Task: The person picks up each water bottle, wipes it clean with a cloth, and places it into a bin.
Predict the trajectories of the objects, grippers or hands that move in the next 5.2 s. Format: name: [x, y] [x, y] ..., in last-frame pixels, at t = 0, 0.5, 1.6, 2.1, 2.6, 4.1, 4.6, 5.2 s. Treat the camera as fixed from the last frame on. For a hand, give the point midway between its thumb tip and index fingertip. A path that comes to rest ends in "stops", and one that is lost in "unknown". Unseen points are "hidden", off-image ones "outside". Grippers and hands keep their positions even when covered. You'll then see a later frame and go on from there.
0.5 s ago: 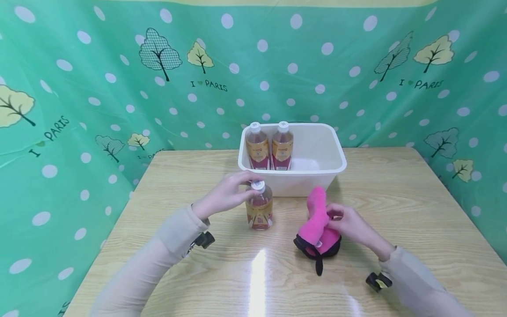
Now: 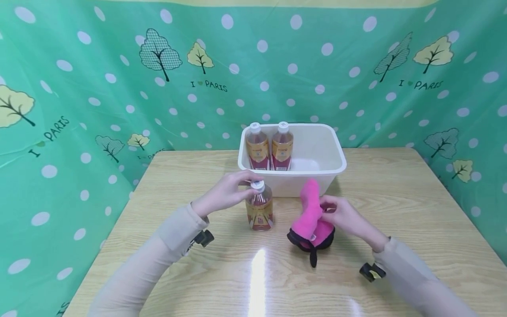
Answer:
pink cloth with black trim: [311, 221] [294, 214] [278, 212] [279, 217] [280, 224] [279, 223] [278, 218] [277, 216]
right hand: [313, 214] [296, 206] [278, 203] [277, 209] [277, 215] [276, 213] [277, 210] [277, 208]

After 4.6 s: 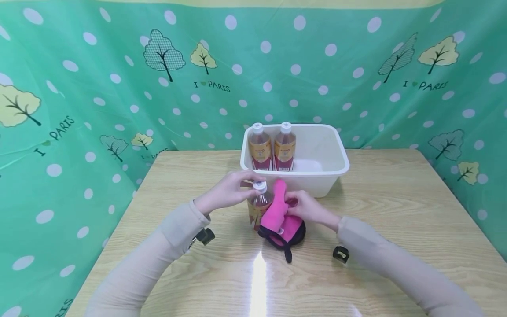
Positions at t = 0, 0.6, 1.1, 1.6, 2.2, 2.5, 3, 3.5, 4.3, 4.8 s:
pink cloth with black trim: [280, 218] [279, 216] [281, 225] [285, 225] [298, 225] [300, 225] [299, 225] [294, 224] [277, 214] [278, 219]
right hand: [279, 211] [279, 209] [279, 216] [284, 216] [299, 217] [301, 218] [300, 218] [295, 215] [278, 206] [277, 212]

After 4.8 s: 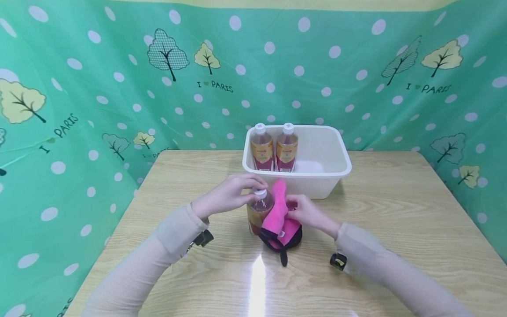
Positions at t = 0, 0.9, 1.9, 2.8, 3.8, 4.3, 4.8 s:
pink cloth with black trim: [280, 220] [281, 226] [280, 220] [280, 226] [280, 223] [281, 232] [282, 230]

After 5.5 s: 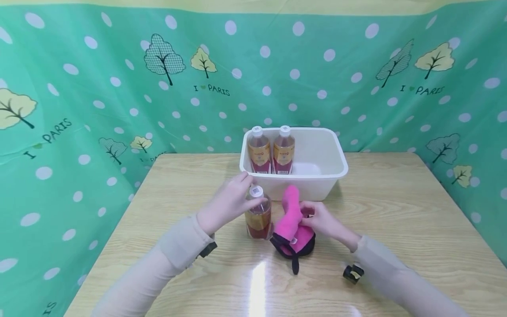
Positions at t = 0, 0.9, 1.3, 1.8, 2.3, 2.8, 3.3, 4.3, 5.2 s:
pink cloth with black trim: [293, 227] [296, 225] [290, 223] [281, 219] [275, 218] [276, 219] [277, 230] [276, 225] [276, 224]
right hand: [293, 219] [297, 217] [292, 215] [282, 210] [276, 210] [277, 213] [274, 223] [276, 217] [276, 216]

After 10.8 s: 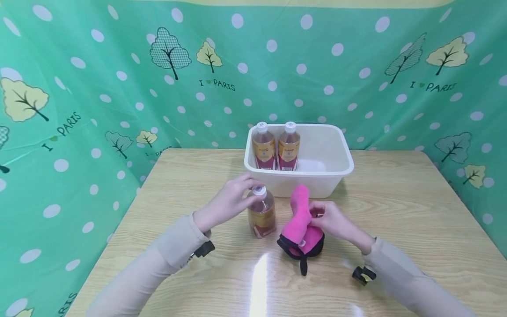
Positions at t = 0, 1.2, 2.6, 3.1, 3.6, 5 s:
pink cloth with black trim: [301, 227] [282, 218] [282, 229] [280, 227] [280, 217] [283, 227]
right hand: [303, 220] [284, 210] [279, 221] [278, 219] [280, 210] [277, 216]

